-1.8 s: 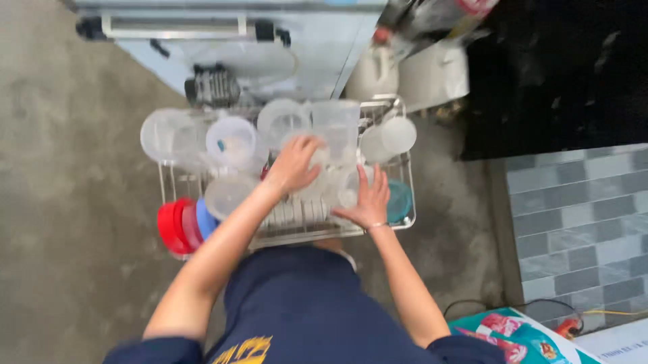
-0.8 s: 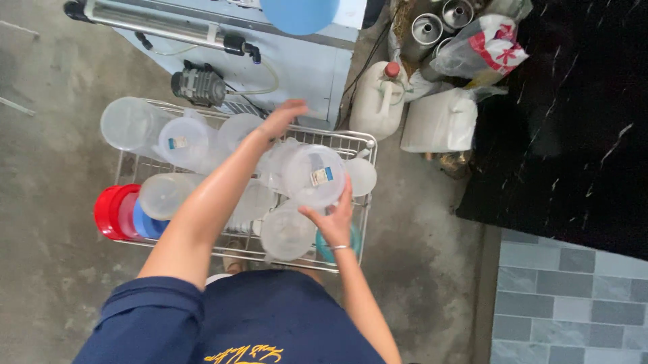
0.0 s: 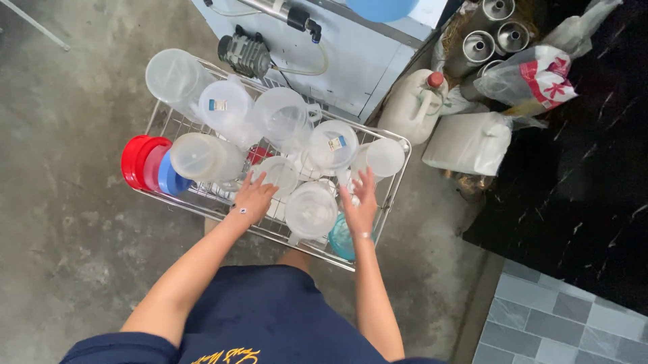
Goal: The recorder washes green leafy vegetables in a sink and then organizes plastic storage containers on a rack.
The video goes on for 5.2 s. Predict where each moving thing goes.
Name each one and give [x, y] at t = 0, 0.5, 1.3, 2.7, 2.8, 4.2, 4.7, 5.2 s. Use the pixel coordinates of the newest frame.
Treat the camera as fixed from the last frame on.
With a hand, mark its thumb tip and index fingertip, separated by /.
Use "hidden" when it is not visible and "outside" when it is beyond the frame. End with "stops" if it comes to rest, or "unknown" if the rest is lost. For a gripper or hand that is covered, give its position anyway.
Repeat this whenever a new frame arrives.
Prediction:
wide clear plastic container: [311, 210] [276, 199] [209, 163] stops
frosted plastic tumbler: [276, 177] [218, 201] [242, 225] [312, 178] stops
teal lid: [342, 239] [342, 239] [342, 239] [276, 226] [214, 218] [136, 115] [168, 136] [180, 135]
stack of red, pink and blue lids: [154, 165] [154, 165] [154, 165] [153, 160] [155, 153] [154, 126] stops
left hand: [266, 197]/[276, 186] [213, 217]/[217, 208] [207, 199]/[232, 197] [171, 188]/[110, 161] [168, 180]/[113, 146] [128, 133]/[130, 114] [170, 159]/[160, 131] [182, 162]/[178, 120]
right hand: [335, 189]/[366, 166] [262, 220]/[296, 169] [280, 240]/[281, 227] [303, 241]/[300, 215] [243, 233]/[236, 211] [164, 170]/[172, 137] [181, 174]/[191, 148] [173, 171]/[186, 140]

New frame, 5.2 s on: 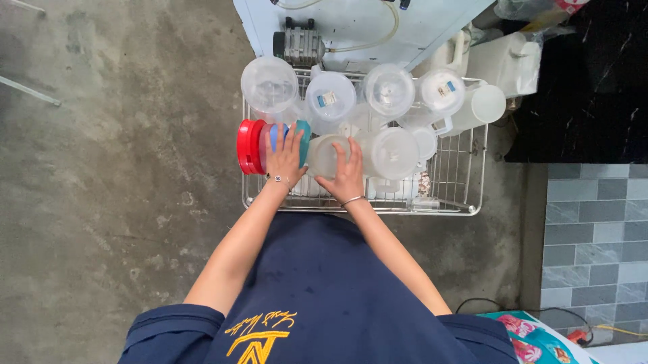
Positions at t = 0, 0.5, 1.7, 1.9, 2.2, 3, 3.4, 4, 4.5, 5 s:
wide clear plastic container: [392, 154] [392, 154] [395, 152] [391, 142] [396, 149] [406, 151] stops
stack of red, pink and blue lids: [261, 147] [259, 145] [266, 149] [266, 149] [266, 149] [273, 150] stops
blue insulated jug: hidden hidden hidden outside outside outside outside [503, 152] [429, 219] [412, 221]
blue jug lid with handle: hidden hidden hidden outside outside outside outside [624, 131] [507, 216] [506, 229]
left hand: [305, 168]/[300, 129] [301, 172]/[283, 134] [331, 181]/[314, 139] [331, 176]/[316, 135] [342, 177]/[312, 137] [307, 174]/[267, 169] [278, 192]/[241, 197] [531, 211]/[544, 136] [492, 251]/[501, 179] [444, 236]/[474, 180]
right hand: [318, 177]/[334, 142] [323, 179]/[340, 151] [378, 175]/[420, 159] [377, 167]/[418, 150] [389, 176]/[419, 154] [450, 107]/[447, 102] outside outside/[630, 151] [515, 204]/[504, 209] [520, 238]/[521, 231]

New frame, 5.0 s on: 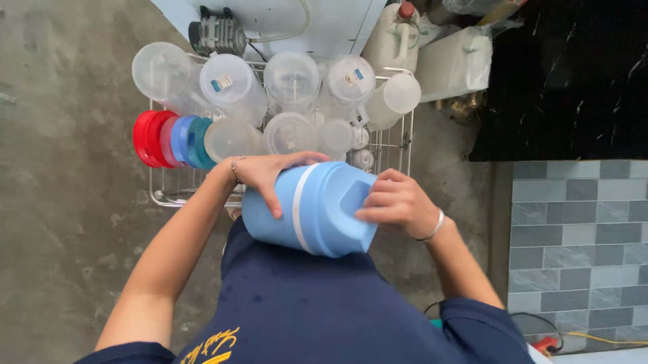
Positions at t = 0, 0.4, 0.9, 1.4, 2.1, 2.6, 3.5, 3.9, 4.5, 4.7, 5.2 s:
blue insulated jug: [287, 206] [288, 212] [273, 201] [261, 196] [270, 190] [269, 189] [307, 188] [334, 231] [351, 195] stops
blue jug lid with handle: [346, 209] [383, 184] [369, 177] [313, 190] [324, 185] [318, 182] [366, 186] [402, 237] [417, 168] [412, 155] [394, 142]
left hand: [280, 217]/[332, 159] [264, 220]/[315, 161] [218, 221]/[272, 154] [251, 210]/[286, 149] [269, 204]/[291, 147] [269, 204]/[288, 143] [312, 223]/[319, 169] [281, 190]/[304, 159] [294, 220]/[314, 160] [300, 235]/[317, 161] [301, 231]/[318, 157]
right hand: [370, 221]/[363, 212] [401, 195]/[405, 198] [386, 201]/[392, 188] [310, 200]/[317, 176] [349, 196]/[342, 159] [380, 164]/[368, 177] [383, 183]/[370, 186] [436, 280]/[424, 231] [464, 155]/[431, 131] [458, 132]/[421, 121] [451, 105]/[412, 113]

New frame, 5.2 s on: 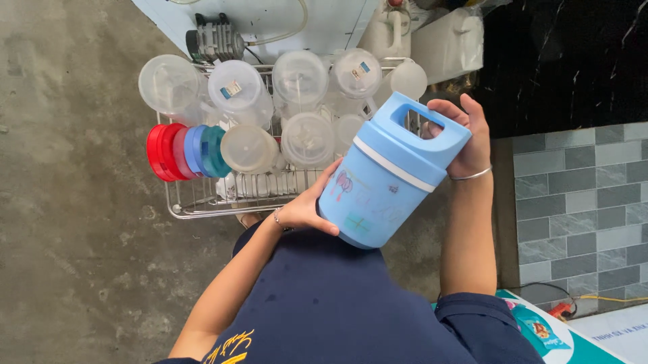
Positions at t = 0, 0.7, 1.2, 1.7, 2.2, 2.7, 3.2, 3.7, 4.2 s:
blue insulated jug: [373, 194] [372, 187] [393, 196] [399, 160] [384, 142] stops
blue jug lid with handle: [416, 136] [406, 137] [457, 169] [443, 145] [404, 133] [398, 133] stops
left hand: [336, 233]/[341, 159] [348, 233]/[337, 152] [367, 232]/[366, 159] [241, 146]/[237, 133] [222, 164]/[218, 154] [148, 164]/[139, 153] [66, 176]/[63, 163] [95, 232]/[92, 221] [217, 254]/[219, 242]
right hand: [470, 96]/[433, 107] [447, 124]/[440, 119] [503, 167]/[493, 170] [467, 151]/[471, 148] [397, 147]/[406, 144] [367, 172]/[383, 169] [244, 213]/[252, 206] [209, 198]/[209, 190] [272, 264]/[274, 260]

